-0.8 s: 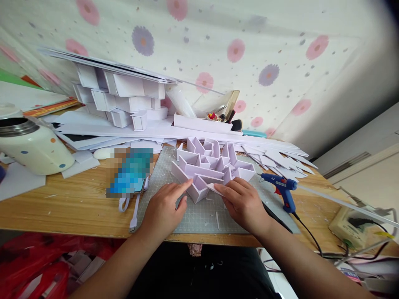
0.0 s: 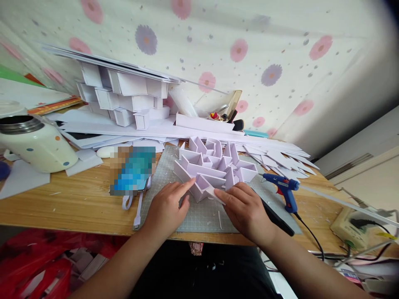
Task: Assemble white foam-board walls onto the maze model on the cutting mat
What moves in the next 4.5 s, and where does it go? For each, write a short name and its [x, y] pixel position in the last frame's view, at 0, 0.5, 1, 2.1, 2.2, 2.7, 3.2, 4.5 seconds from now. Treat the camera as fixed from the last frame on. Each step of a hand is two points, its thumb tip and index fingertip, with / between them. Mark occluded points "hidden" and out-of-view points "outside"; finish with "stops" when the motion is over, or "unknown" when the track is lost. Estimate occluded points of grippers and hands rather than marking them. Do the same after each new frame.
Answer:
small white foam-board wall strip: [212, 192] [210, 193] [236, 207] [240, 216] [240, 216] [236, 217] [233, 220] [238, 218]
left hand: [185, 195]/[196, 179] [184, 194]/[195, 178] [184, 193]/[192, 179] [232, 211]/[228, 218] [231, 210]/[228, 219] [224, 204]/[223, 221] [229, 216]/[221, 229] [222, 219]/[221, 234]
right hand: [225, 199]/[212, 193] [220, 203]/[209, 196] [241, 212]/[229, 210] [248, 216]/[243, 232] [247, 215]/[244, 232] [243, 211]/[242, 232] [239, 215]/[241, 236] [246, 212]/[247, 233]

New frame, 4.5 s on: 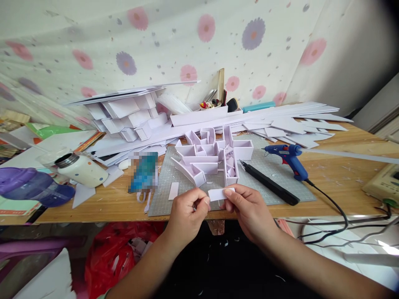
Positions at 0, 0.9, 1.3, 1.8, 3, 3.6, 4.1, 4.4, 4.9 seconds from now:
small white foam-board wall strip: [219, 194] [220, 194] [231, 194] [243, 193] [237, 195] [241, 194] [243, 196] [243, 197] [243, 200]
left hand: [207, 198]/[208, 210] [206, 200]/[210, 208] [163, 216]/[163, 229] [191, 218]/[193, 220] [196, 186]/[199, 176] [195, 185]/[200, 175] [198, 178]/[199, 174] [199, 176]/[200, 179] [199, 176]/[200, 181]
right hand: [224, 188]/[229, 206] [225, 191]/[223, 202] [237, 196]/[230, 200] [248, 198]/[241, 194] [241, 198]/[233, 195] [245, 198]/[236, 192] [247, 202]/[238, 192] [248, 202]/[239, 193] [248, 204]/[239, 196]

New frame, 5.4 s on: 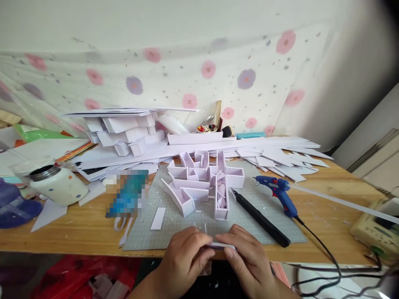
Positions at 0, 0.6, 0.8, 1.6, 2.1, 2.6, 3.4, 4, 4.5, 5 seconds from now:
small white foam-board wall strip: [221, 245] [192, 253] [186, 250] [190, 232] [202, 225] [211, 219] [243, 210] [231, 198] [181, 201] [179, 200]
left hand: [212, 253]/[213, 245] [185, 247]/[179, 259] [177, 245]/[173, 257] [186, 226]/[190, 225] [157, 187]/[166, 179] [169, 188]/[174, 190] [190, 207]/[188, 208] [167, 208]/[172, 203] [175, 215]/[179, 209] [158, 225]/[165, 214]
right hand: [229, 250]/[217, 242] [203, 256]/[188, 246] [197, 254]/[186, 246] unknown

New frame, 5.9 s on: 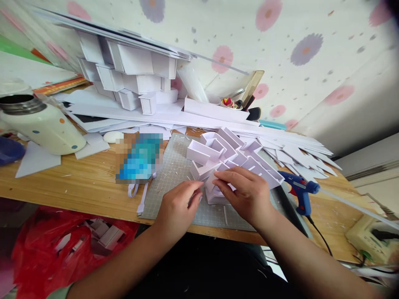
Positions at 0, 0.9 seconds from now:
small white foam-board wall strip: [211, 180] [208, 190]
left hand: [198, 191]/[205, 185] [197, 196]/[207, 197]
right hand: [217, 180]/[211, 176] [214, 199]/[210, 195]

